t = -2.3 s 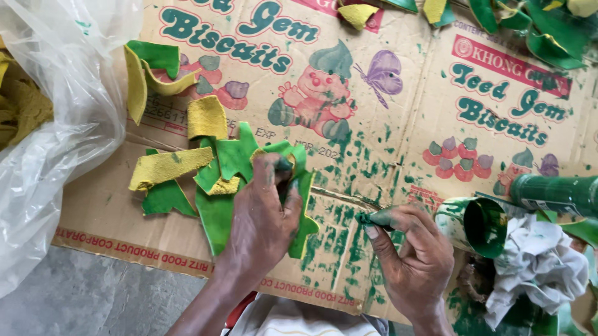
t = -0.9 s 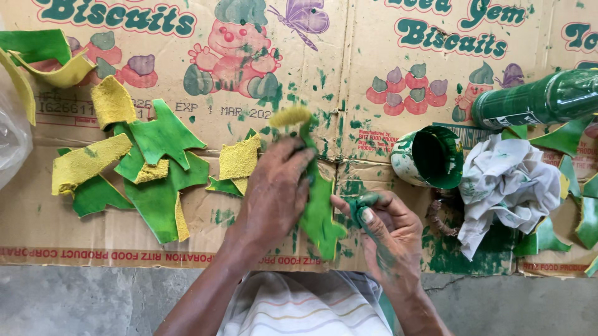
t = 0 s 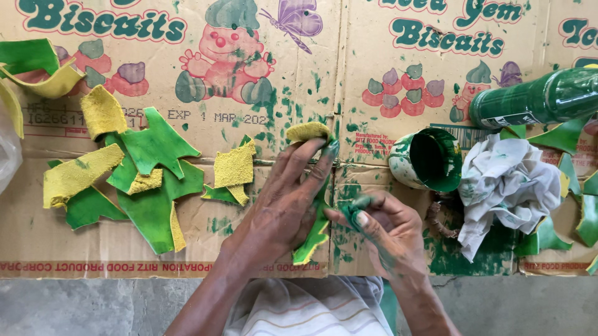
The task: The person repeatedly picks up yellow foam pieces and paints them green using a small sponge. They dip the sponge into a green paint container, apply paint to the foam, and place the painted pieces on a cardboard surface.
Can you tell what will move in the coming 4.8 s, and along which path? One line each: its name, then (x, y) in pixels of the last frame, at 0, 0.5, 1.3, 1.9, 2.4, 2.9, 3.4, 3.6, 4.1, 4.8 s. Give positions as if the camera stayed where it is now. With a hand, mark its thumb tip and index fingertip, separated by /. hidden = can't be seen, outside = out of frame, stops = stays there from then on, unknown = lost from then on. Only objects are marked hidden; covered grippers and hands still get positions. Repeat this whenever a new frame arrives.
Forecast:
long green foam strip with yellow backing: (320, 196) (320, 207) (315, 189) (325, 185) (324, 194) (324, 199) (336, 137) (336, 134) (337, 139) (331, 134)
small green paint-soaked sponge: (352, 214) (346, 221) (339, 230) (339, 230) (342, 236) (445, 151) (456, 155) (461, 157) (362, 145) (348, 126)
left hand: (309, 206)/(330, 150) (317, 187)/(334, 153) (308, 144)/(283, 102) (316, 150)/(326, 121) (311, 188)/(330, 145) (328, 203)/(330, 152) (319, 207)/(331, 159) (328, 209)/(331, 156) (314, 203)/(325, 164) (317, 203)/(320, 164)
right hand: (361, 215)/(355, 206) (354, 225)/(348, 213) (346, 234)/(344, 226) (347, 236)/(343, 229) (350, 240)/(347, 231) (453, 154)/(453, 143) (445, 163)/(441, 157) (477, 160)/(482, 152) (367, 155)/(373, 143) (349, 135)/(351, 125)

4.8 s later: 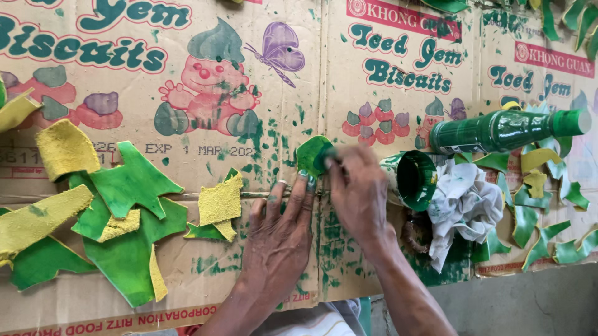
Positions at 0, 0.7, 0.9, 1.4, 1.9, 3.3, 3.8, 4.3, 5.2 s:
long green foam strip with yellow backing: (312, 162) (311, 167) (310, 170) (313, 179) (320, 177) (301, 229) (300, 227) (300, 228) (311, 198)
small green paint-soaked sponge: (328, 156) (310, 165) (301, 158) (330, 145) (350, 152) (313, 191) (350, 115) (313, 203) (336, 223)
left hand: (303, 229)/(303, 191) (304, 231)/(304, 195) (300, 233)/(306, 196) (297, 238)/(307, 200) (308, 231)/(313, 187) (285, 271)/(293, 243) (287, 268)/(292, 239) (289, 274)/(292, 250) (302, 245)/(305, 221)
right hand: (330, 164)/(331, 155) (317, 161)/(316, 152) (312, 161)/(311, 153) (332, 152)/(333, 143) (352, 160)/(355, 151) (319, 198)/(318, 189) (349, 122)/(353, 118) (319, 211)/(317, 198) (340, 229)/(345, 219)

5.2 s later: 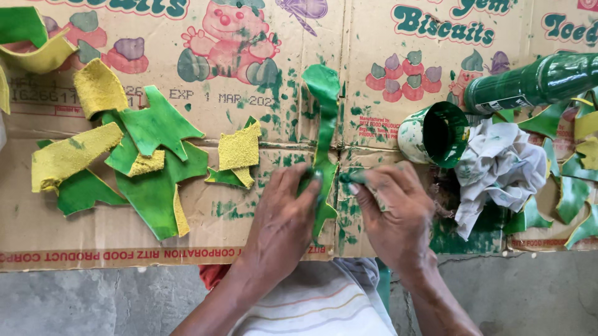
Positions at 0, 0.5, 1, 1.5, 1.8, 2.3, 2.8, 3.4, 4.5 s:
small green paint-soaked sponge: (348, 179) (325, 144) (309, 175) (298, 181) (308, 229) (325, 194) (314, 210) (312, 224) (335, 222)
left hand: (311, 201)/(316, 177) (301, 227)/(302, 190) (298, 227)/(294, 198) (285, 221)/(282, 203) (285, 213)/(285, 194) (287, 216)/(283, 198) stops
right hand: (352, 186)/(357, 175) (327, 148)/(328, 141) (323, 184)/(314, 172) (301, 194)/(302, 183) (315, 230)/(311, 223) (322, 207)/(323, 194) (317, 225)/(315, 213) (319, 230)/(318, 216) (335, 227)/(337, 221)

